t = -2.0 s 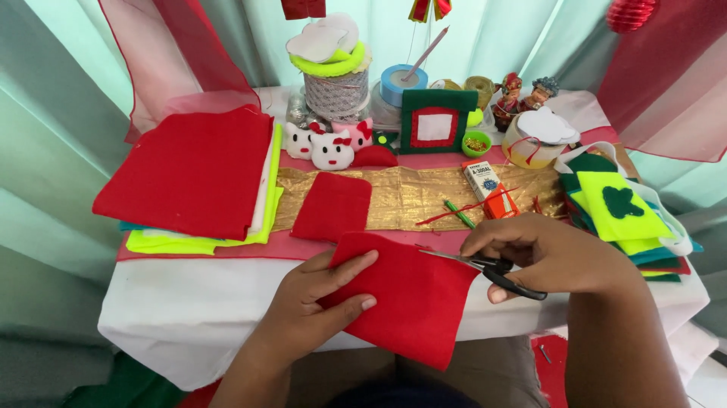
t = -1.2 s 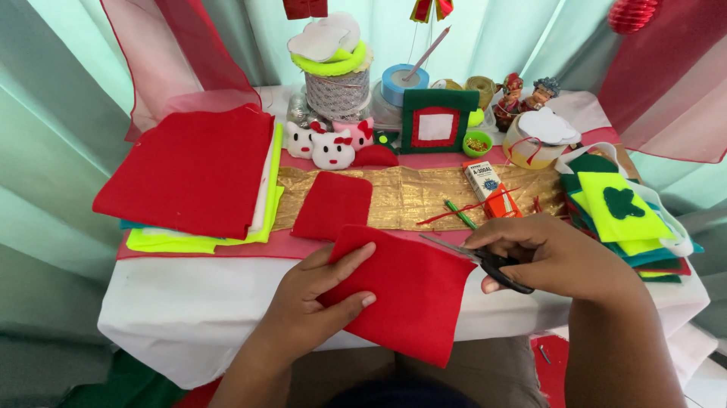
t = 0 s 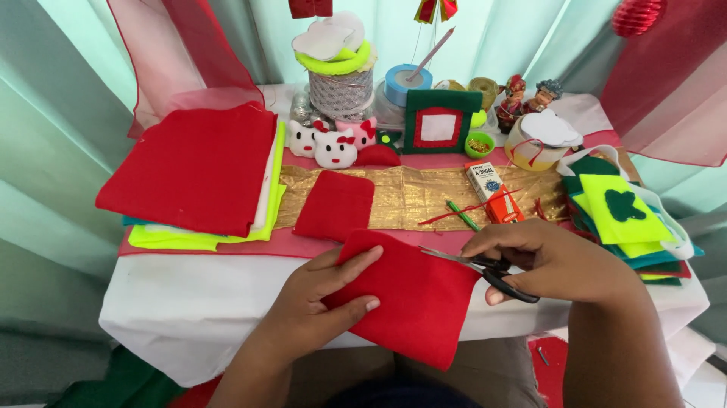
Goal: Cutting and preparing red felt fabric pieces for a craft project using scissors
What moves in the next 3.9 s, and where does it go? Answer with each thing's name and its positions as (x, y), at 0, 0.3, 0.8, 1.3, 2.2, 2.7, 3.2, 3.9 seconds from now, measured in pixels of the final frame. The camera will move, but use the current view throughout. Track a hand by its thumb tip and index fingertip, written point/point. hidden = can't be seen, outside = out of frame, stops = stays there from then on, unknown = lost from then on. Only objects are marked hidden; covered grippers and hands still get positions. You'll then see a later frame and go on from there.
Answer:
folded red felt piece: (404, 296) (404, 296) (403, 295) (404, 298) (402, 295) (397, 276) (402, 294) (411, 271)
black-handled scissors: (479, 267) (482, 267) (479, 265) (475, 264) (472, 258) (462, 237) (450, 232) (450, 232)
left hand: (373, 302)/(380, 249) (373, 301)/(379, 248) (372, 301)/(378, 248) (374, 303)/(381, 250) (373, 300)/(379, 248) (378, 276)/(369, 214) (387, 294)/(388, 236) (384, 279)/(383, 224)
right hand: (490, 296)/(464, 260) (489, 294)/(465, 260) (484, 297)/(467, 260) (482, 292)/(457, 258) (483, 275)/(457, 249) (462, 258)/(457, 230) (451, 284)/(454, 283) (434, 273)/(455, 246)

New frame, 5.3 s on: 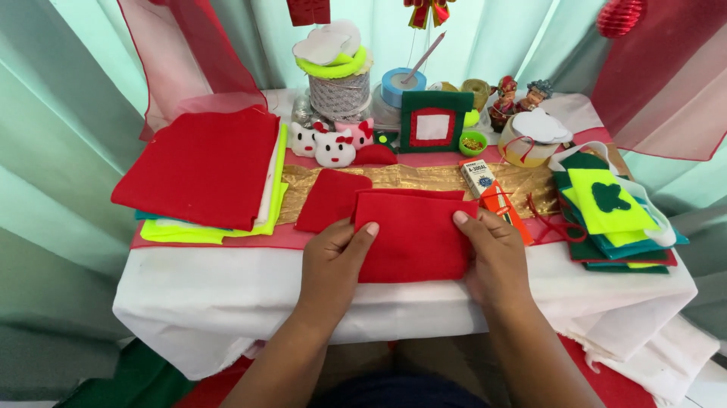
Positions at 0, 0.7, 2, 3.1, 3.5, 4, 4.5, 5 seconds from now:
folded red felt piece: (415, 236) (409, 239) (412, 276) (405, 252) (402, 248) (392, 241) (393, 238) (406, 250)
left hand: (379, 222)/(387, 251) (378, 225)/(374, 205) (399, 254)/(392, 204) (378, 234)/(369, 195) (361, 218)/(370, 204) (340, 203)/(364, 209) (334, 205)/(360, 211) (356, 213)/(374, 220)
right hand: (454, 216)/(452, 221) (446, 226)/(468, 203) (461, 242)/(443, 237) (493, 209)/(497, 199) (440, 233)/(437, 234) (429, 234)/(425, 246) (451, 228)/(451, 199) (441, 236)/(440, 213)

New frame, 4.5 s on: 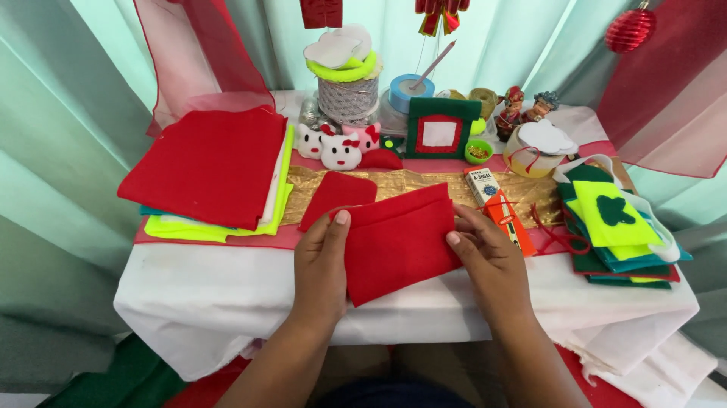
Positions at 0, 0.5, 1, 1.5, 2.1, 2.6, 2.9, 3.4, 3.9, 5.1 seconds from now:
folded red felt piece: (399, 244) (411, 257) (408, 258) (423, 236) (420, 251) (420, 266) (418, 281) (423, 263) (432, 241) (438, 254)
left hand: (342, 209)/(368, 216) (362, 218)/(380, 225) (356, 214)/(379, 224) (399, 243)/(392, 215) (397, 240)/(400, 218) (404, 250)/(413, 234) (402, 270)/(425, 255) (400, 247)/(406, 234) (395, 245)/(370, 196) (402, 258)/(395, 236)
right hand: (457, 236)/(457, 207) (447, 244)/(446, 221) (436, 251)/(439, 257) (463, 230)/(471, 228) (440, 239)/(439, 223) (442, 249)/(440, 228) (436, 252)/(431, 244) (563, 230)/(572, 231) (473, 232)/(490, 203) (495, 228)/(505, 234)

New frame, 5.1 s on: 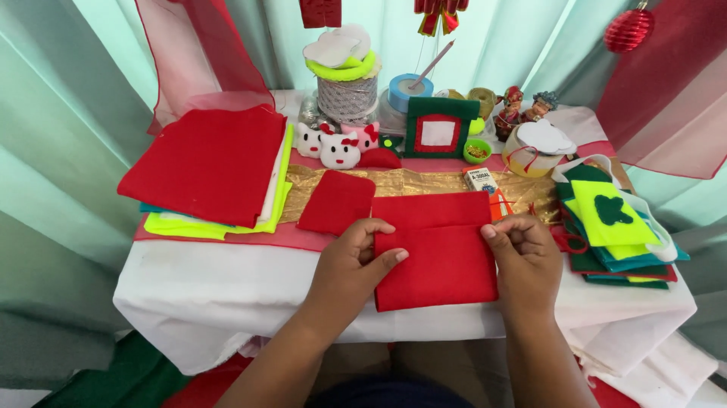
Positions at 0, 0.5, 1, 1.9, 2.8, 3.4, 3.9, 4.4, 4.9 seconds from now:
folded red felt piece: (435, 250) (427, 252) (425, 258) (424, 241) (438, 266) (445, 252) (437, 256) (435, 252) (427, 249)
left hand: (399, 254)/(392, 232) (385, 239)/(379, 238) (380, 232)/(372, 246) (406, 233)/(413, 231) (410, 243)/(413, 249) (403, 249)/(405, 238) (387, 242)/(389, 244) (388, 238)/(387, 247) (401, 236)/(405, 234)
right hand: (491, 225)/(501, 231) (481, 229)/(492, 234) (482, 231)/(490, 232) (474, 235)/(493, 204) (475, 243)/(486, 256) (494, 227)/(493, 232) (482, 227)/(483, 235) (484, 225)/(484, 234) (473, 226)/(468, 223)

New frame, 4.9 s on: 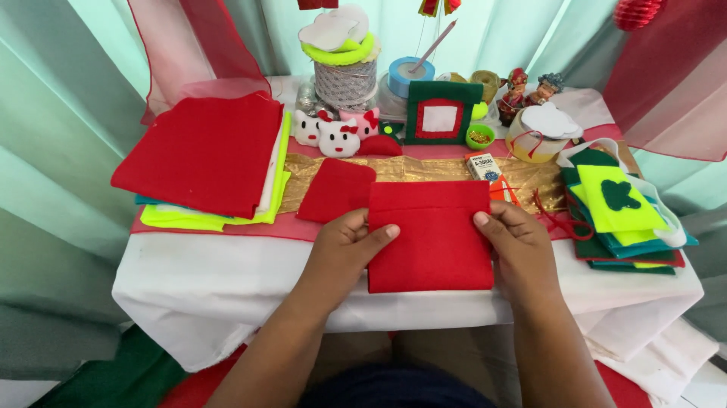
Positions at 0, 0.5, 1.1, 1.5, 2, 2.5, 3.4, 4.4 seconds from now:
folded red felt piece: (429, 237) (431, 259) (447, 282) (457, 298) (409, 264) (403, 230) (391, 265) (396, 243)
white felt cat-head cutout: (550, 120) (550, 120) (550, 120) (550, 120) (550, 120) (545, 117) (434, 260) (401, 243)
left hand: (403, 225)/(407, 222) (385, 231)/(400, 217) (374, 251)/(392, 262) (406, 267)/(430, 273) (394, 253)/(408, 221) (395, 254)/(366, 178) (380, 259)/(400, 211) (381, 237)/(376, 192)
right hand: (476, 213)/(471, 210) (479, 232)/(474, 218) (502, 250)/(498, 252) (496, 242)/(492, 252) (508, 158)/(495, 151) (545, 126)/(573, 134) (442, 229)/(434, 217) (427, 245)/(450, 192)

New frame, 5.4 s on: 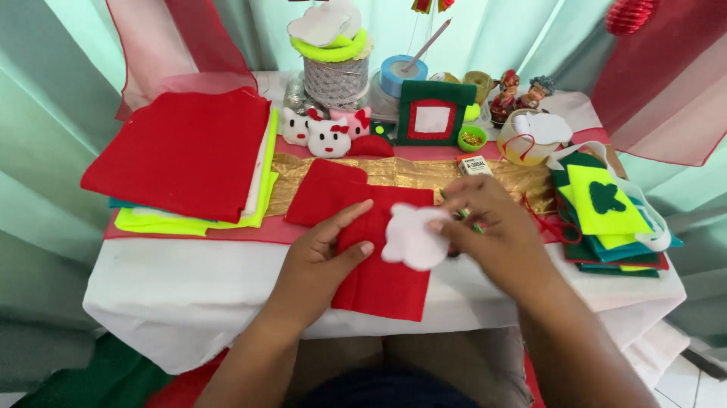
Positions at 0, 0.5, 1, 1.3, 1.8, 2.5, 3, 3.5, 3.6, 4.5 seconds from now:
folded red felt piece: (385, 252) (380, 256) (409, 267) (431, 270) (440, 269) (428, 273) (425, 275) (424, 276) (426, 277) (437, 296)
white felt cat-head cutout: (416, 236) (545, 130) stops
left hand: (371, 249)/(374, 201) (356, 235)/(342, 181) (359, 234)/(382, 225) (381, 216)/(398, 240) (421, 225)/(416, 221) (409, 228)/(411, 227) (410, 226)/(415, 228) (408, 228)/(409, 236) (412, 232)/(411, 229) (412, 253)/(407, 264)
right hand: (440, 216)/(446, 212) (503, 138)/(541, 90) (429, 237)/(460, 172) (453, 245)/(487, 187) (460, 251)/(491, 196) (446, 230)/(456, 223) (463, 222)/(462, 224) (472, 219)/(467, 231) (468, 218)/(464, 231) (465, 221)/(459, 223)

